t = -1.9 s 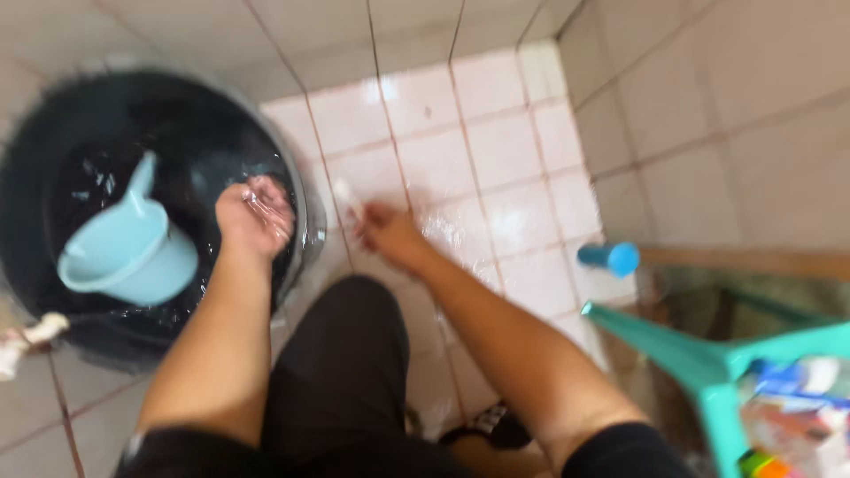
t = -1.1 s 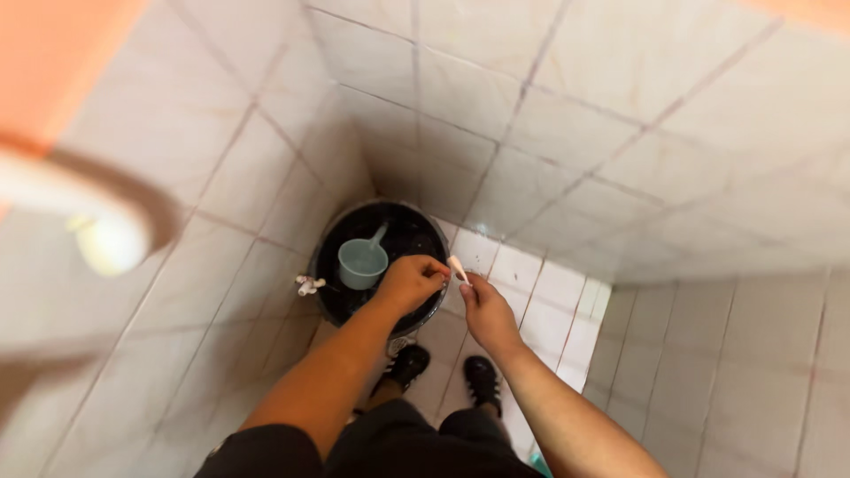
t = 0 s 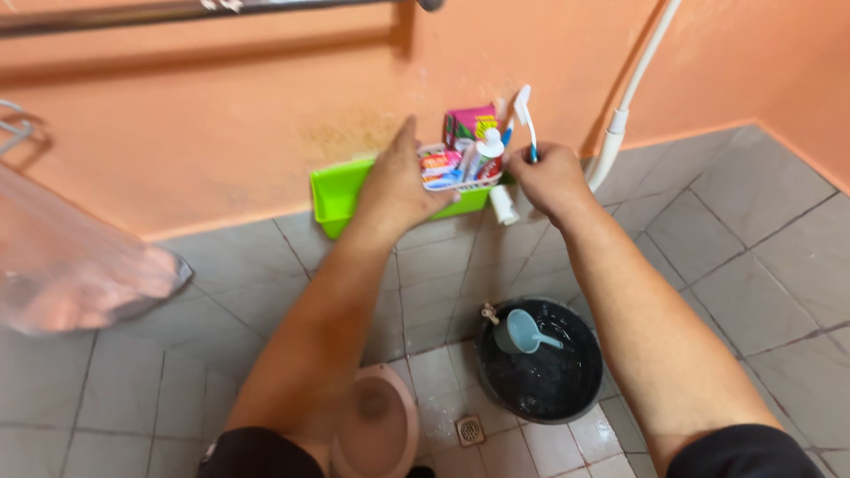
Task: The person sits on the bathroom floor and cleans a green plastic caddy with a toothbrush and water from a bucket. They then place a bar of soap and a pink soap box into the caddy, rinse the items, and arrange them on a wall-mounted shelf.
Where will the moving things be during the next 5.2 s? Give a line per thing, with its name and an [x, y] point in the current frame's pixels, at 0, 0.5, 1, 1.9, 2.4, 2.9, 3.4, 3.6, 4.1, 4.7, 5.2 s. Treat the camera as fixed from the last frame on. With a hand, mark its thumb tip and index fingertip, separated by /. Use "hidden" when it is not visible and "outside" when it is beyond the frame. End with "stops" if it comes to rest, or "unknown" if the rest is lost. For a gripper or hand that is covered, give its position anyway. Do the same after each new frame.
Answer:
white and teal toothbrush: [534, 149] [532, 144] outside outside outside [524, 106] [611, 299] [611, 329] [595, 337] [584, 352] [611, 317]
pink perforated toiletry basket: [461, 170] [451, 173] outside outside outside [319, 99] stops
light blue water dipper: [521, 332] [521, 332] [521, 332] [521, 332] [521, 332] [521, 332] [521, 332] [521, 332] [498, 310] [527, 315] [573, 280]
left hand: [454, 195]/[404, 113] [440, 188]/[395, 112] [375, 16]/outside outside outside [436, 140]/[363, 59] [573, 316]/[569, 289] [560, 325]/[545, 324] [543, 307]/[552, 322] [524, 331]/[510, 336] [544, 292]/[534, 279]
right hand: [509, 157]/[513, 166] [508, 158]/[514, 157] outside outside outside [485, 112]/[499, 89] [596, 301]/[594, 292] [603, 337]/[607, 324] [589, 341]/[584, 341] [577, 358]/[577, 353] [594, 318]/[596, 312]

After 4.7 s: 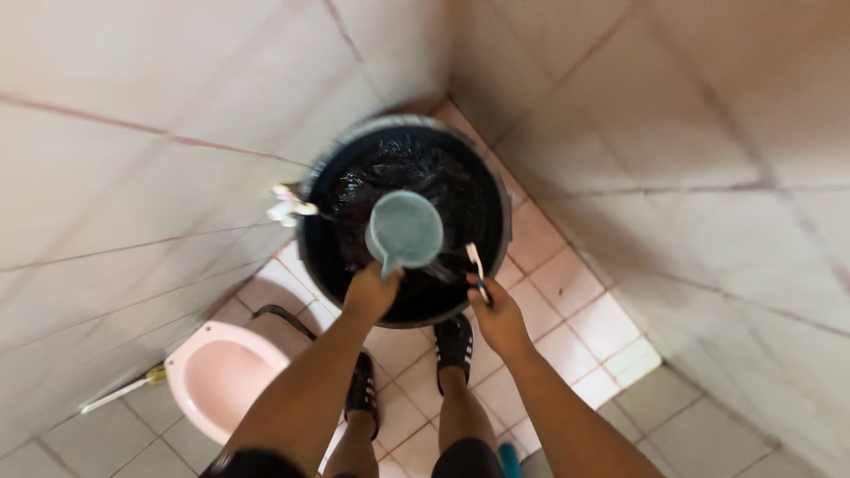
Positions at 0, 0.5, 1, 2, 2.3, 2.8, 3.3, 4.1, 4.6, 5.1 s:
white and teal toothbrush: [481, 278] [485, 324] hidden hidden outside outside outside outside outside hidden
light blue water dipper: [405, 230] outside hidden hidden outside outside outside hidden hidden hidden
left hand: [400, 267]/[387, 273] [273, 474]/[251, 427] unknown
right hand: [472, 294]/[473, 279] [454, 338]/[461, 314] unknown

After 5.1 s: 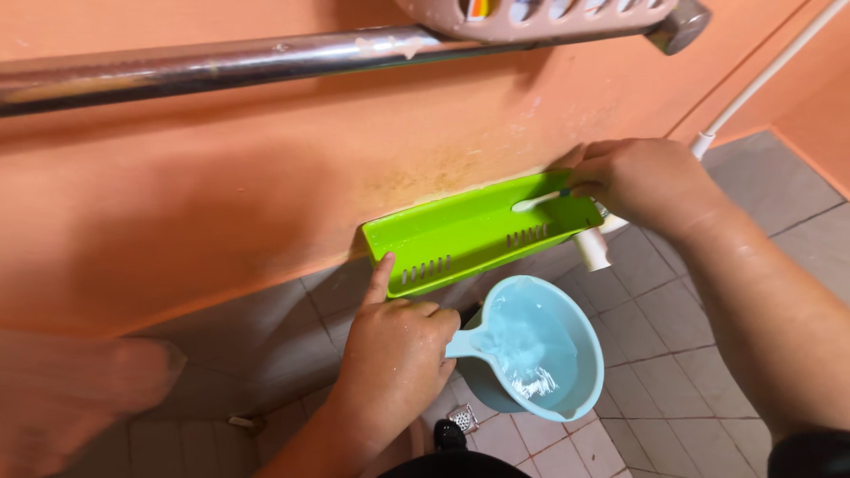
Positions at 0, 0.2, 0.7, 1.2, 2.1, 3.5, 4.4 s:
white and teal toothbrush: [558, 195] [558, 186] [550, 181] [431, 204] [571, 198] [577, 202] [501, 226]
light blue water dipper: [535, 348] [535, 347] [525, 334] [525, 323] [527, 328] [528, 315] [516, 314]
left hand: [444, 349]/[439, 346] [446, 346]/[443, 345] [437, 333]/[431, 332] [438, 327]/[434, 325] [442, 319]/[432, 323] [443, 307]/[436, 307] [434, 302]/[425, 306]
right hand: [573, 203]/[562, 198] [581, 190]/[562, 183] [572, 180]/[552, 169] [443, 208]/[446, 193] [592, 200]/[594, 192] [600, 192]/[607, 199] [529, 234]/[548, 229]

